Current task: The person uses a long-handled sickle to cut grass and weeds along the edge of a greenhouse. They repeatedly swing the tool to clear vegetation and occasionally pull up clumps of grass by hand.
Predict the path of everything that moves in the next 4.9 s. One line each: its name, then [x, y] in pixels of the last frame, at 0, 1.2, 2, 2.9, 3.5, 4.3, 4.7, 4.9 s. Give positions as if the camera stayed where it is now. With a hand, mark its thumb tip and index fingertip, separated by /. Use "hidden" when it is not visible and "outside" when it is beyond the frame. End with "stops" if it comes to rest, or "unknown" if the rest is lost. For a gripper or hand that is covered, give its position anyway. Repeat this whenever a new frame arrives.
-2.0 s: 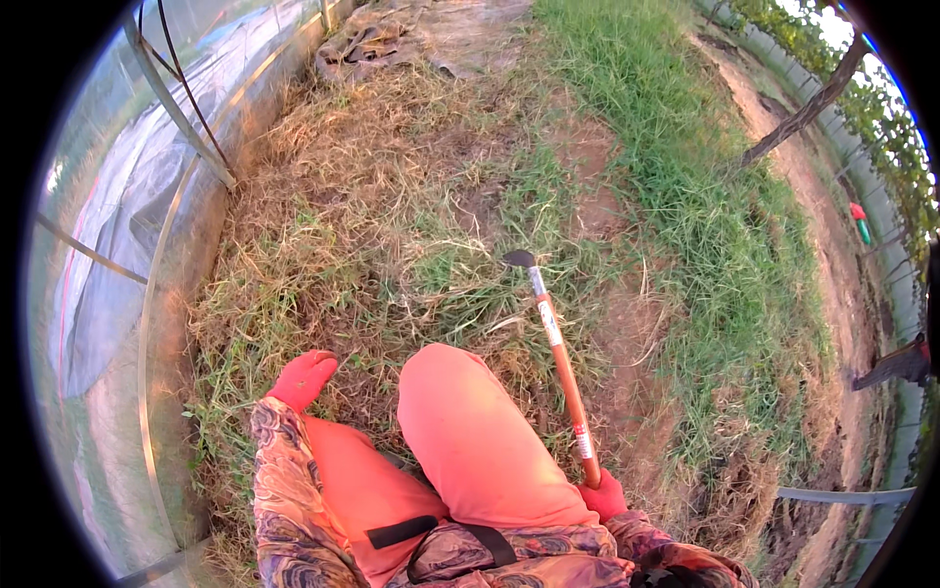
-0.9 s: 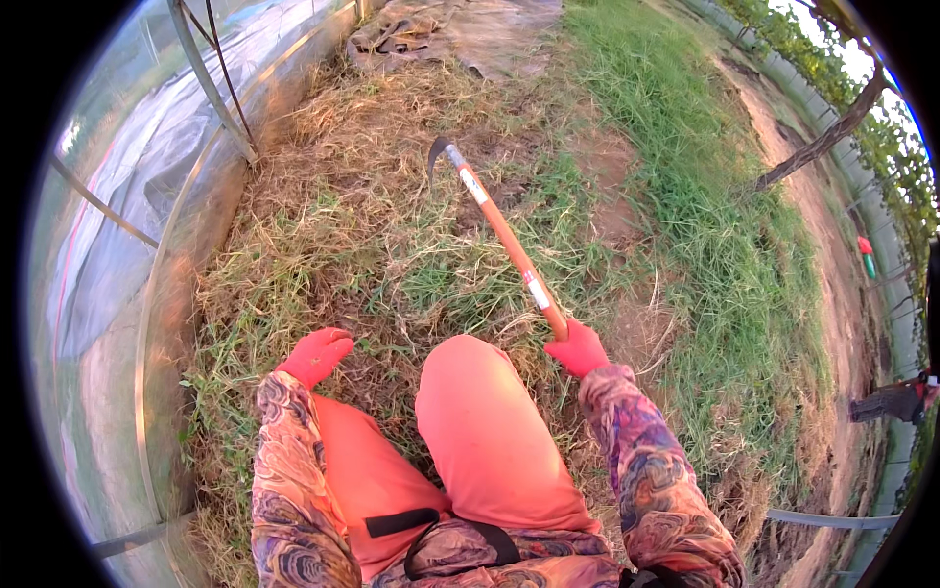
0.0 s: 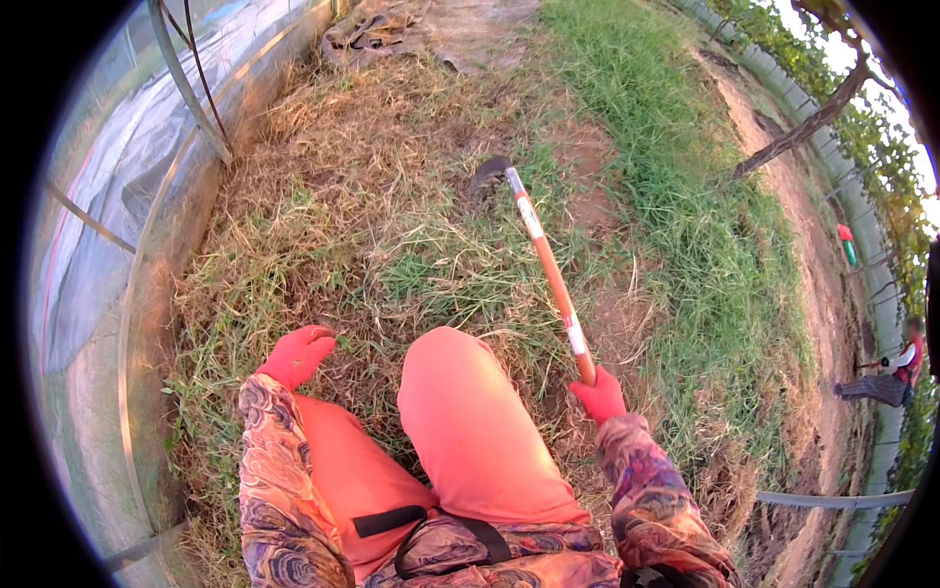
long-handled sickle: [545, 257] [574, 369] [484, 288] [580, 310] [623, 333] [675, 323] [678, 317] [680, 318]
clump of cut green and dry grass: [438, 273] [438, 273] [438, 273] [438, 273] [438, 273] [439, 299] [319, 232] [319, 232]
left hand: [330, 343]/[330, 335] [326, 347]/[329, 343] [316, 345]/[321, 340] [335, 344]/[335, 336] [345, 348]/[335, 324] [448, 304]/[452, 299] [432, 241]/[430, 182] [485, 345]/[496, 290]
right hand: [574, 388]/[586, 384] [581, 500]/[590, 497] [544, 418]/[558, 407] [574, 449]/[583, 445] [608, 476]/[618, 476] [754, 437]/[764, 428] [767, 426]/[776, 415] [766, 427]/[774, 416]

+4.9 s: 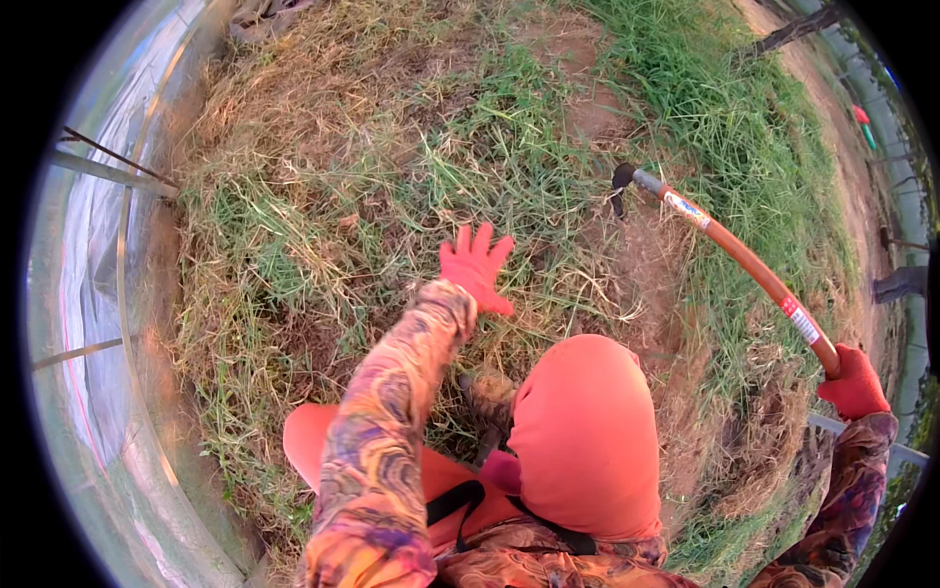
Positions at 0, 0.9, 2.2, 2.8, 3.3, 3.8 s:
long-handled sickle: [730, 244] [726, 240] [677, 284] [650, 328] [601, 314] [660, 288]
handful of long grass stalks: hidden hidden [474, 227] [484, 243] [438, 257] [324, 300]
left hand: [504, 304]/[502, 235] [396, 283]/[401, 268] [462, 268]/[444, 234] [476, 263]/[468, 264] [411, 275]/[407, 261] [279, 297]/[269, 293]
right hand: [826, 389]/[835, 375] [832, 383]/[841, 367] [695, 440]/[706, 434] [663, 468]/[668, 454] [646, 468]/[651, 463] [647, 431]/[655, 426]

